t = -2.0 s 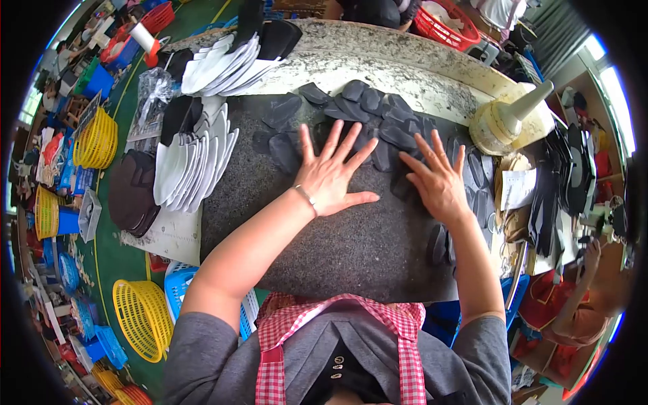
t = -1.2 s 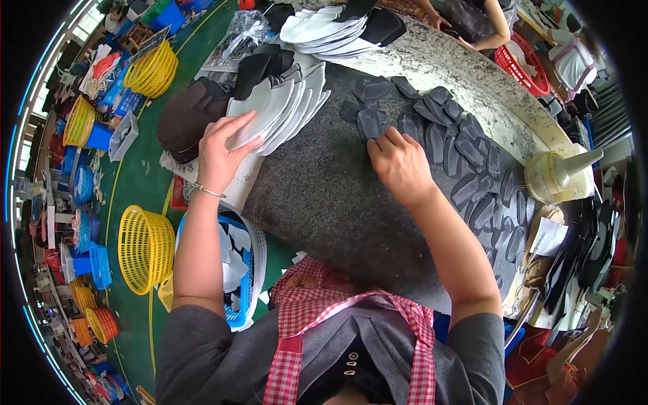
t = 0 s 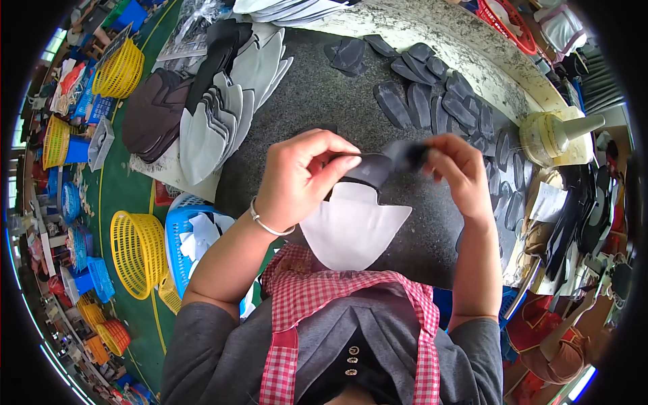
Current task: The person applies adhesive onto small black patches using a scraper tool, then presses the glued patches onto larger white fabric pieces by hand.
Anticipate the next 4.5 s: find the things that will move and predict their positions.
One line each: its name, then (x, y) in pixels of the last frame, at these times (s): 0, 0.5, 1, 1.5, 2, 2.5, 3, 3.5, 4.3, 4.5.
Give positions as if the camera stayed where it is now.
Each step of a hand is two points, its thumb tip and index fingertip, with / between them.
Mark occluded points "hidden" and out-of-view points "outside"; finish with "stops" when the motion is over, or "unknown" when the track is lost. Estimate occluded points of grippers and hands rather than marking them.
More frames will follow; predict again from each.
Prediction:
white fabric piece with black flap: (200, 147) (200, 147) (200, 147) (200, 147) (286, 108) (361, 225) (354, 233) stops
small black patch: (369, 169) (359, 205) (354, 190) (352, 191) (354, 193) hidden hidden hidden hidden hidden
small black patch: hidden (412, 131) (412, 131) (412, 131) (409, 127) (418, 149) (457, 145) (360, 207) (349, 192) (354, 192)
small black patch: (392, 104) (392, 104) (392, 104) (392, 104) (392, 104) (390, 116) (394, 135) (386, 138) stops
left hand: (349, 165)/(352, 152) (337, 211)/(332, 189) (335, 193)/(328, 178) (233, 190)/(233, 169) (297, 141)/(309, 123) (358, 261)/(373, 255) (367, 144)/(372, 139) (350, 218)/(333, 217) (317, 211)/(331, 199) (271, 212)/(274, 173)
right hand: (430, 157)/(420, 145) (380, 210)/(385, 190) (373, 197)/(384, 182) (379, 207)/(369, 192) (424, 146)/(437, 139) (430, 166)/(431, 155) (467, 159)/(468, 153) (380, 210)/(381, 186) (380, 199)/(367, 188) (409, 178)/(396, 162)

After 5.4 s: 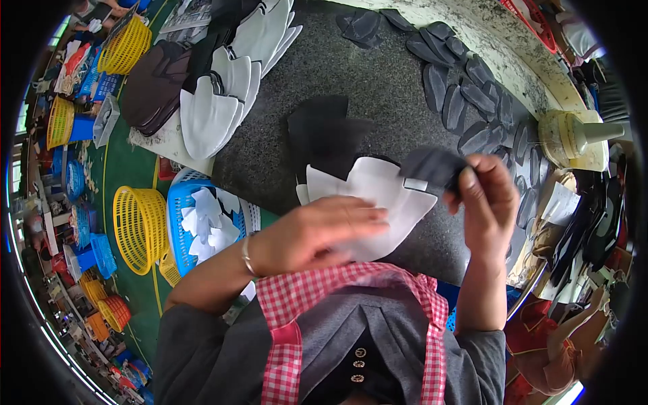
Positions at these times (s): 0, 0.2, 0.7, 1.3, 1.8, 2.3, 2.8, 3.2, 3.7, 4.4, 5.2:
white fabric piece with black flap: (205, 122) (205, 122) (205, 122) (211, 115) (274, 112) (372, 220) (372, 220) (372, 220) (372, 220) (372, 220) hidden
white fabric piece with black flap: hidden hidden hidden hidden hidden (226, 138) (226, 138) (226, 138) (247, 130) (354, 152) (374, 223)
small black patch: (435, 168) (383, 191) (373, 168) (378, 170) (378, 170) hidden hidden hidden hidden hidden hidden
small black patch: (434, 87) (434, 87) (434, 87) (435, 79) (456, 120) (400, 196) (386, 175) (384, 173) (385, 174) hidden hidden
small black patch: hidden hidden hidden hidden hidden (452, 106) (452, 106) (452, 106) (454, 108) (492, 161) (515, 160)
left hand: (353, 255)/(379, 229) (363, 199)/(348, 188) (357, 167)/(355, 163) (214, 152)/(201, 127) (263, 139)/(275, 113) (370, 222)/(361, 192) (367, 172)/(349, 180) (332, 188)/(364, 171) (240, 170)/(237, 140) (350, 236)/(368, 210) (412, 148)/(426, 140)
right hand: (464, 174)/(458, 164) (402, 191)/(404, 172) (394, 179)/(388, 162) (438, 113)/(435, 104) (460, 130)/(458, 119) (431, 196)/(422, 182) (405, 186)/(412, 172) (416, 195)/(399, 173) (460, 131)/(456, 124) (504, 180)/(504, 169) (526, 186)/(530, 174)

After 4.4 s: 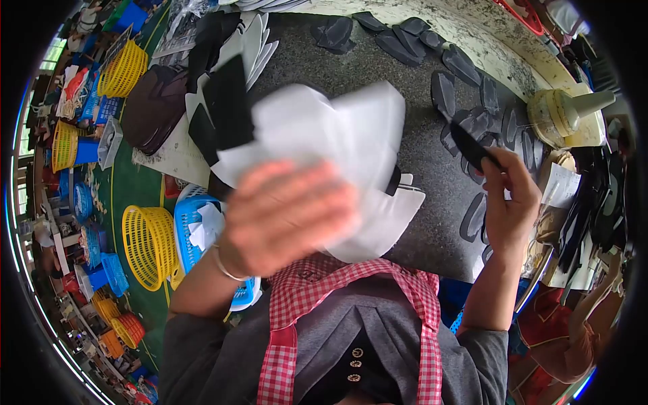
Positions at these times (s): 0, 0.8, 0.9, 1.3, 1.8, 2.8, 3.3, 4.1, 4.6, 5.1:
white fabric piece with black flap: (324, 152) (355, 219) (355, 219) (355, 219) (355, 219) hidden hidden hidden hidden hidden
white fabric piece with black flap: hidden (257, 143) (257, 143) (257, 143) (257, 143) (339, 214) (351, 219) stops
white fabric piece with black flap: hidden hidden hidden hidden hidden (207, 116) (207, 116) (207, 116) (203, 122) (202, 98)
small black patch: (473, 147) (494, 142) (450, 159) (358, 185) (361, 170) hidden hidden hidden hidden hidden
small black patch: hidden (418, 138) (414, 136) (414, 136) (414, 136) (452, 126) (370, 181) (365, 170) stops
small black patch: (442, 94) (442, 94) (442, 94) (442, 94) (442, 94) (442, 94) (442, 94) (442, 94) (442, 86) (456, 122)
left hand: (327, 232)/(339, 205) (389, 144)/(402, 135) (390, 137)/(386, 110) (344, 187)/(321, 191) (334, 185)/(355, 174) (350, 267)/(367, 250) (350, 184)/(335, 192) (335, 183)/(352, 171) (221, 148)/(187, 118) (188, 127)/(191, 118)
right hand: (487, 164)/(485, 152) (508, 166)/(511, 153) (474, 176)/(474, 160) (382, 189)/(393, 166) (381, 185)/(375, 171) (472, 146)/(464, 143) (394, 187)/(391, 170) (388, 187)/(374, 170) (449, 111)/(445, 104) (472, 137)/(468, 121)

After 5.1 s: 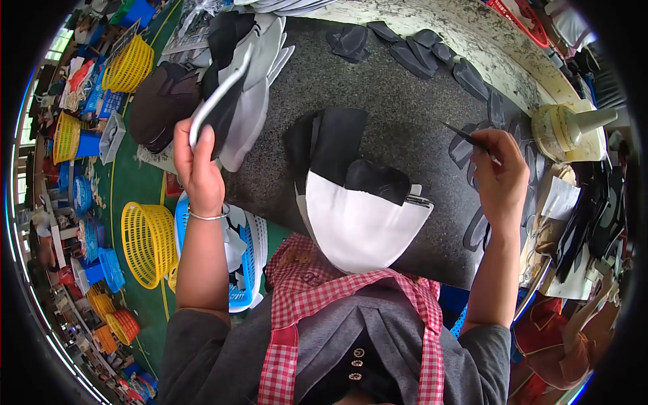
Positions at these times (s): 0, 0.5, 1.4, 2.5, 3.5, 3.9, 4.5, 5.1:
white fabric piece with black flap: (218, 99) (378, 224) (363, 235) hidden hidden hidden hidden hidden
white fabric piece with black flap: hidden (250, 61) (250, 61) (250, 61) (250, 61) (262, 76) (368, 242) (368, 242)
small black patch: (466, 137) (441, 185) (373, 180) hidden hidden hidden hidden hidden
small black patch: hidden (463, 143) (463, 143) (404, 194) (383, 190) (383, 190) hidden hidden
small black patch: hidden hidden hidden (481, 134) (481, 134) (476, 136) (416, 191) (380, 192)
left hand: (201, 128)/(204, 118) (386, 264)/(379, 228) (342, 197)/(365, 187) (375, 221)/(363, 193) (289, 119)/(291, 79) (250, 106)/(252, 84) (373, 238)/(357, 179) (363, 198)/(345, 197)
right hand: (480, 152)/(477, 136) (466, 195)/(462, 187) (397, 206)/(388, 189) (437, 198)/(434, 191) (472, 159)/(470, 139) (475, 148)/(471, 137) (451, 200)/(447, 191) (401, 209)/(412, 196)

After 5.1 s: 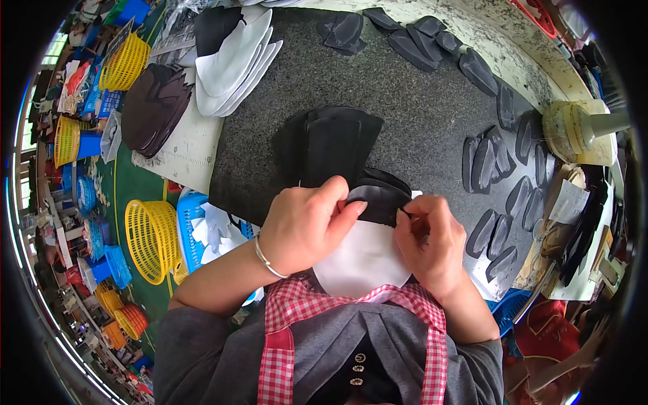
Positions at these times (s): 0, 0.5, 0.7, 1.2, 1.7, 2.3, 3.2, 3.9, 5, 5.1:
white fabric piece with black flap: (229, 63) (229, 63) (229, 63) (229, 63) (229, 63) (243, 51) (378, 253) (368, 260) stops
white fabric piece with black flap: hidden hidden hidden hidden hidden hidden (222, 100) (222, 100) (234, 113) (307, 155)
small black patch: hidden hidden hidden hidden hidden (491, 167) (506, 173) (382, 211) (382, 205) (382, 205)
small black patch: hidden hidden hidden hidden hidden hidden (473, 165) (473, 165) (478, 158) (487, 165)
left hand: (358, 208)/(338, 207) (363, 224)/(364, 177) (363, 229)/(360, 190) (360, 230)/(348, 223) (357, 223)/(349, 199) (244, 90)/(237, 63) (362, 304)/(373, 268) (360, 215)/(336, 220) (221, 147)/(218, 119) (275, 213)/(291, 192)
right hand: (399, 218)/(411, 206) (394, 216)/(411, 195) (392, 226)/(406, 207) (380, 223)/(387, 193) (387, 219)/(394, 199) (422, 214)/(426, 189) (513, 195)/(514, 185) (404, 218)/(425, 209) (487, 187)/(484, 165) (495, 184)/(492, 163)

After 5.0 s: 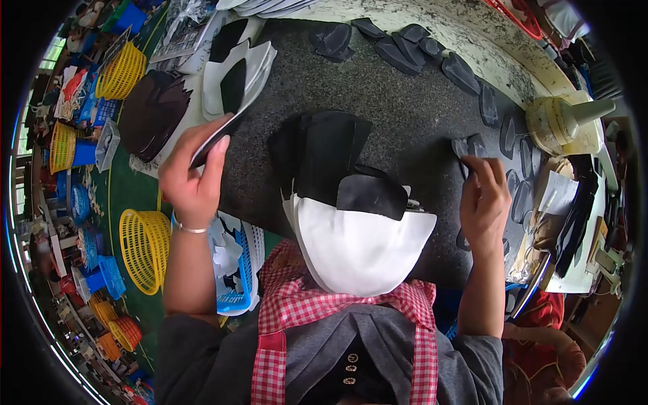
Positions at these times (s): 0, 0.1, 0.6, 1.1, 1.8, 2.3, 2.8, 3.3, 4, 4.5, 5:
white fabric piece with black flap: (233, 113) (301, 144) (376, 242) (369, 252) (369, 252) (369, 252) (369, 252) (369, 252) hidden hidden hidden
white fabric piece with black flap: hidden (234, 79) (234, 79) (234, 79) (234, 79) (234, 79) (300, 112) (368, 163) (360, 249) stops
small black patch: (462, 152) (471, 158) (452, 164) (413, 201) (377, 203) (374, 200) (377, 201) hidden hidden hidden hidden
small black patch: hidden hidden hidden (469, 159) (469, 159) (469, 159) (467, 149) (506, 162) (376, 190) (374, 199) (372, 195)
left hand: (220, 145)/(219, 118) (272, 198)/(287, 176) (357, 310)/(391, 264) (376, 250)/(364, 179) (354, 202)/(333, 208) (287, 118)/(283, 93) (271, 141)/(277, 121) (322, 230)/(347, 208) (344, 188)/(329, 197) (347, 193)/(336, 193) (308, 170)/(330, 154)
right hand: (473, 179)/(469, 158) (480, 176)/(477, 157) (458, 180)/(464, 160) (450, 212)/(447, 197) (396, 219)/(410, 206) (413, 218)/(407, 195) (490, 176)/(487, 164) (519, 175)/(517, 162) (404, 195)/(409, 173) (396, 206)/(402, 191) (396, 209)/(399, 194)

